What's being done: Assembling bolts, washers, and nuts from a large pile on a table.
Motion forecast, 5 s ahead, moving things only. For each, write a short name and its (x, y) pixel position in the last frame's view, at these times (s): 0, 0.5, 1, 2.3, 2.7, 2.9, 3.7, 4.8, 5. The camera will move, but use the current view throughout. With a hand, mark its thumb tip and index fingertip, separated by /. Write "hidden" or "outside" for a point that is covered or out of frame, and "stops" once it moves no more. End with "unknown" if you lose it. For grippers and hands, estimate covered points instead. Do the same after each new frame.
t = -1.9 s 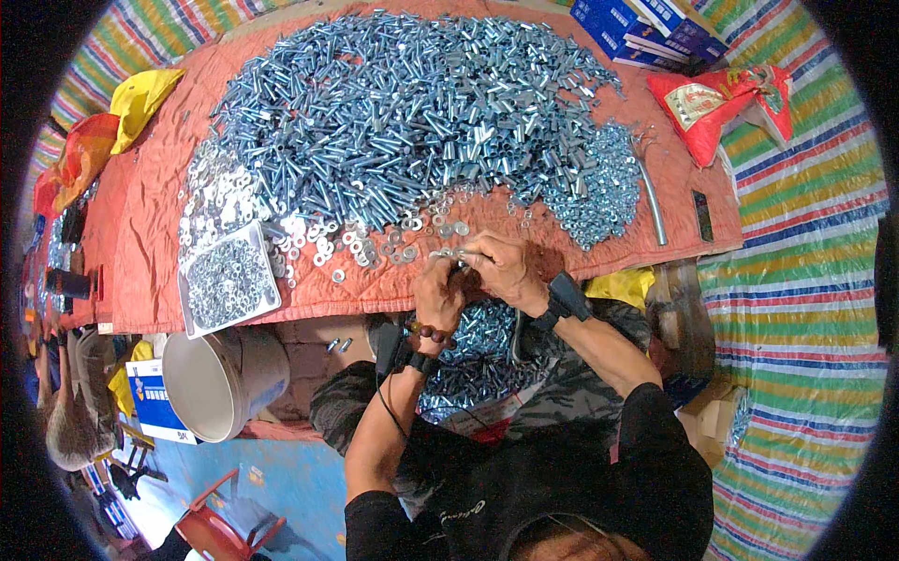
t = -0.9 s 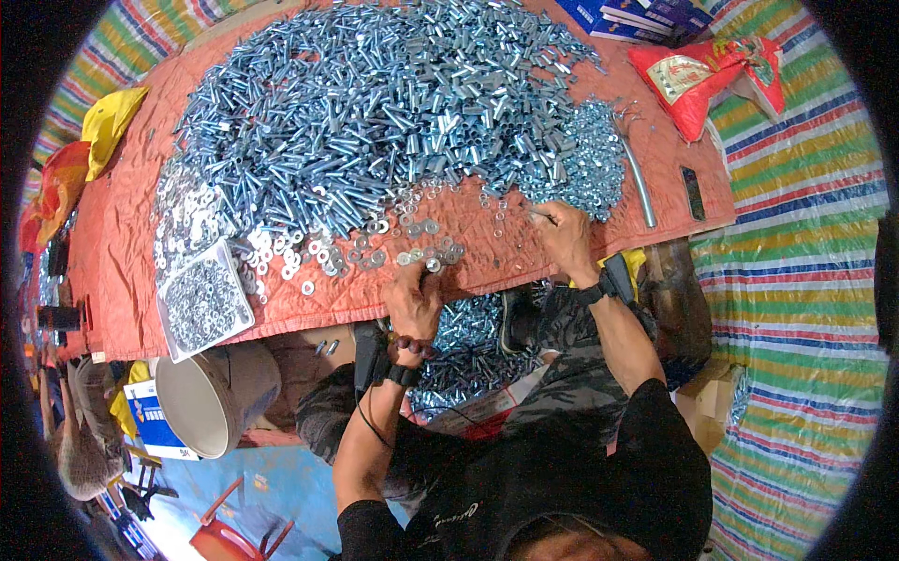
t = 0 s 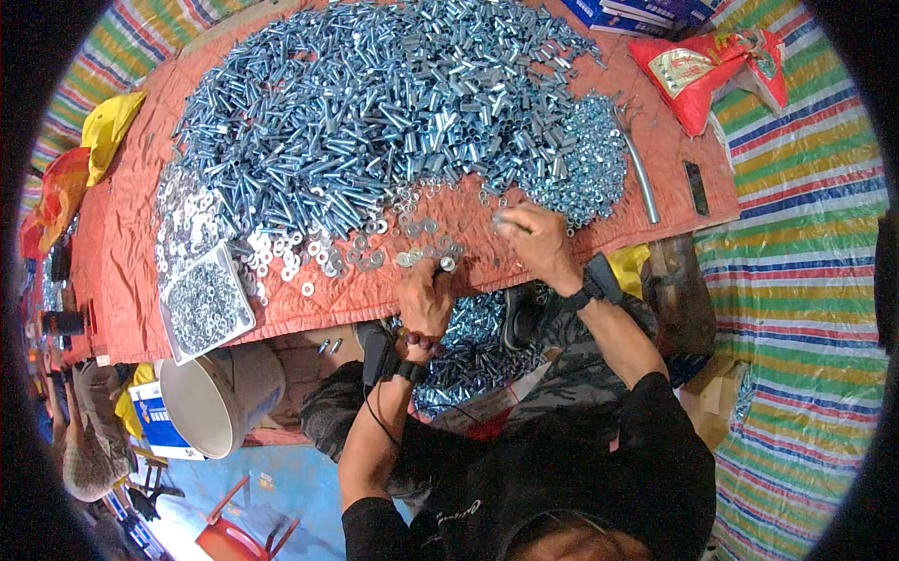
left hand: (445, 273)/(440, 266) (439, 276)/(435, 271) (438, 286)/(430, 269) (440, 277)/(431, 276) (440, 274)/(429, 278) (437, 275)/(427, 279) (443, 275)/(434, 275) stops
right hand: (502, 228)/(501, 221) (455, 273)/(452, 261) (435, 276)/(450, 264) (445, 297)/(448, 286) (450, 300)/(447, 292) (450, 301)/(446, 292) (451, 301)/(447, 294) (459, 298)/(457, 293) (459, 297)/(458, 293)

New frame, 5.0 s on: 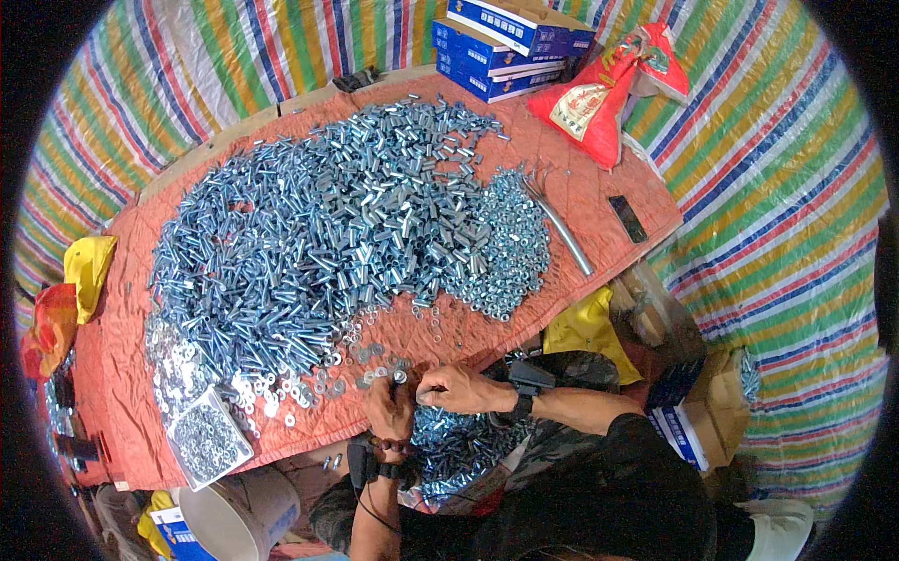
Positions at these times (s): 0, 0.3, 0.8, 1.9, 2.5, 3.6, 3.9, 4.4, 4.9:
left hand: (404, 381)/(395, 381) (403, 383)/(396, 384) (405, 382)/(398, 384) (405, 385)/(398, 382) (407, 384)/(400, 379) (409, 386)/(404, 381) (423, 388)/(411, 384) (406, 381)/(403, 377) (389, 389)/(383, 381)
right hand: (422, 401)/(422, 396) (422, 402)/(424, 397) (424, 399)/(425, 395) (459, 309)/(460, 307) (444, 300)/(446, 295) (457, 321)/(459, 317) (453, 330)/(456, 326) (420, 329)/(419, 326) (342, 348)/(349, 336)

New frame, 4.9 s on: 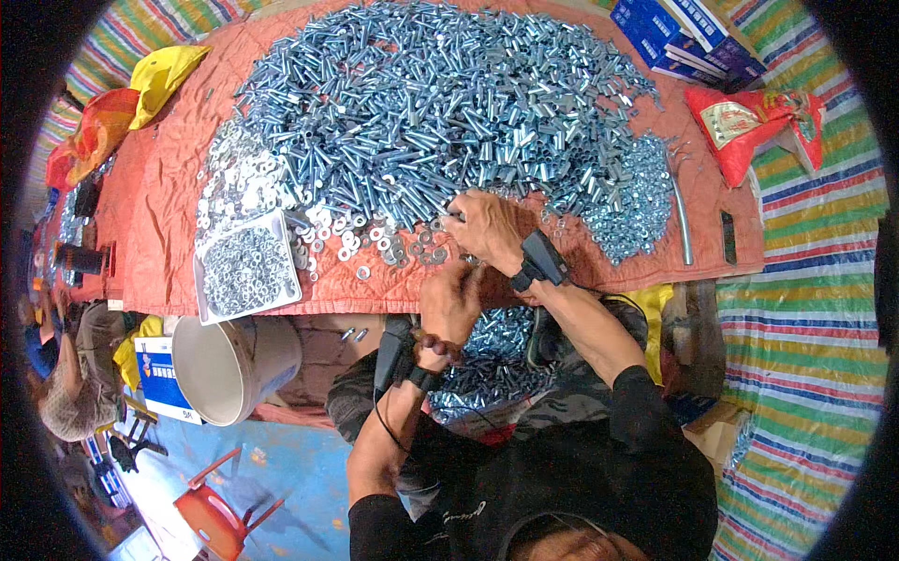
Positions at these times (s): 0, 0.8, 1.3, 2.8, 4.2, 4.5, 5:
steel sleeve: hidden (519, 200) (519, 258) (483, 279) (484, 282) (487, 282) (496, 284)
steel sleeve: hidden hidden (522, 215) (522, 215) (527, 218) (526, 233) (530, 224)
left hand: (478, 280)/(473, 270) (494, 273)/(484, 276) (494, 278)/(491, 272) (492, 279)/(490, 266) (495, 280)/(489, 270) (497, 280)/(490, 272) (505, 280)/(505, 269)
right hand: (446, 220)/(456, 211) (508, 203)/(518, 196) (527, 264)/(523, 253) (539, 227)/(544, 225) (529, 227)/(526, 212) (528, 244)/(523, 229) (558, 258)/(558, 251)

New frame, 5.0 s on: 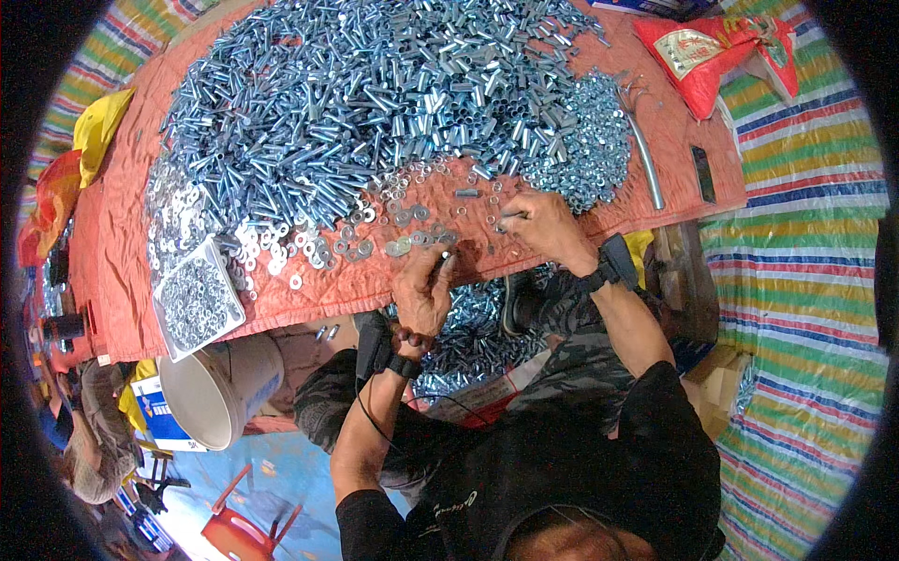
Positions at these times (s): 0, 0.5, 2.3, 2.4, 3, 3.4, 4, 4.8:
steel bolt: (444, 258) (454, 255) (463, 258) (464, 260) (461, 254) (458, 253) (459, 250) (454, 256)
flat steel washer: hidden hidden hidden hidden hidden (443, 204) (467, 241) (457, 253)
right hand: (507, 224)/(507, 215) (494, 224)/(503, 215) (445, 220)/(444, 216) (444, 221)/(443, 217) (434, 219)/(428, 209) (445, 206)/(445, 199) (476, 239)/(469, 233) (526, 206)/(525, 199)

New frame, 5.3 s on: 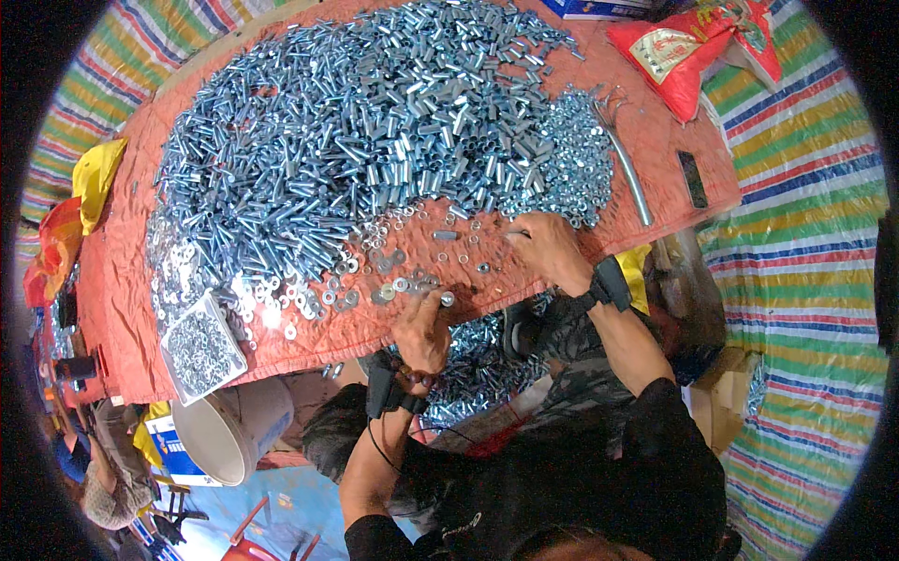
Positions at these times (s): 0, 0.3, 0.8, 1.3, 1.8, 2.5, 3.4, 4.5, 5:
small hex nut: hidden hidden hidden (457, 276) (441, 290) (444, 289) (445, 285) (453, 291) (449, 292)
right hand: (510, 236)/(514, 234) (512, 221)/(518, 218) (506, 218)/(514, 219) (468, 288)/(466, 279) (454, 296)/(445, 284) (445, 308)/(454, 282) (457, 317)/(460, 305) (476, 235)/(476, 233) (475, 233)/(475, 230)

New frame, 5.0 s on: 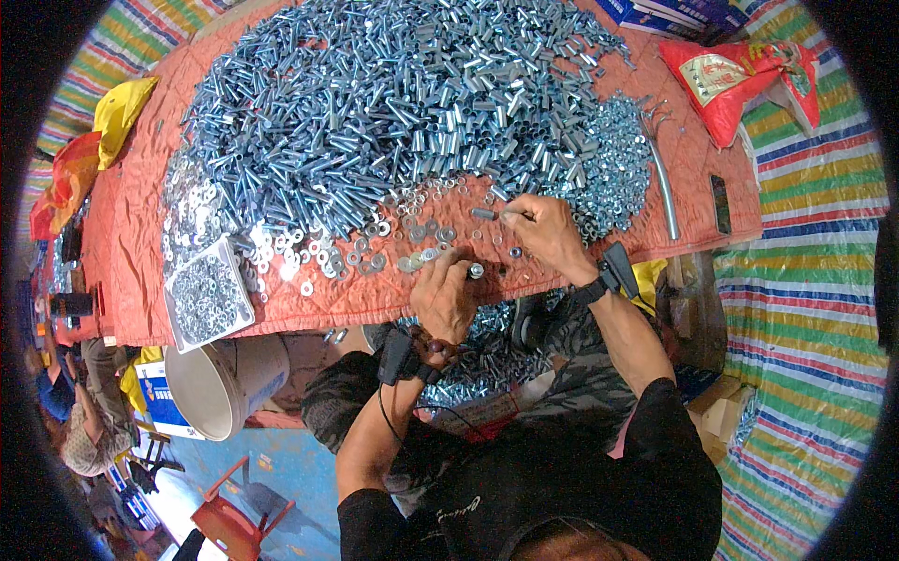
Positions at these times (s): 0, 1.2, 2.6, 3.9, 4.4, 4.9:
steel sleeve: (483, 213) (483, 213) (483, 213) (487, 237) (491, 248) (476, 257)
left hand: (465, 281)/(469, 262) (469, 283)/(469, 264) (424, 286)/(430, 265) (462, 279)/(460, 273) (460, 274)/(460, 266) (458, 277)/(461, 263)
right hand: (510, 217)/(509, 214) (485, 277)/(478, 259) (441, 265)/(443, 264) (492, 237)/(483, 237) (497, 252)/(486, 241) (494, 257)/(479, 236)

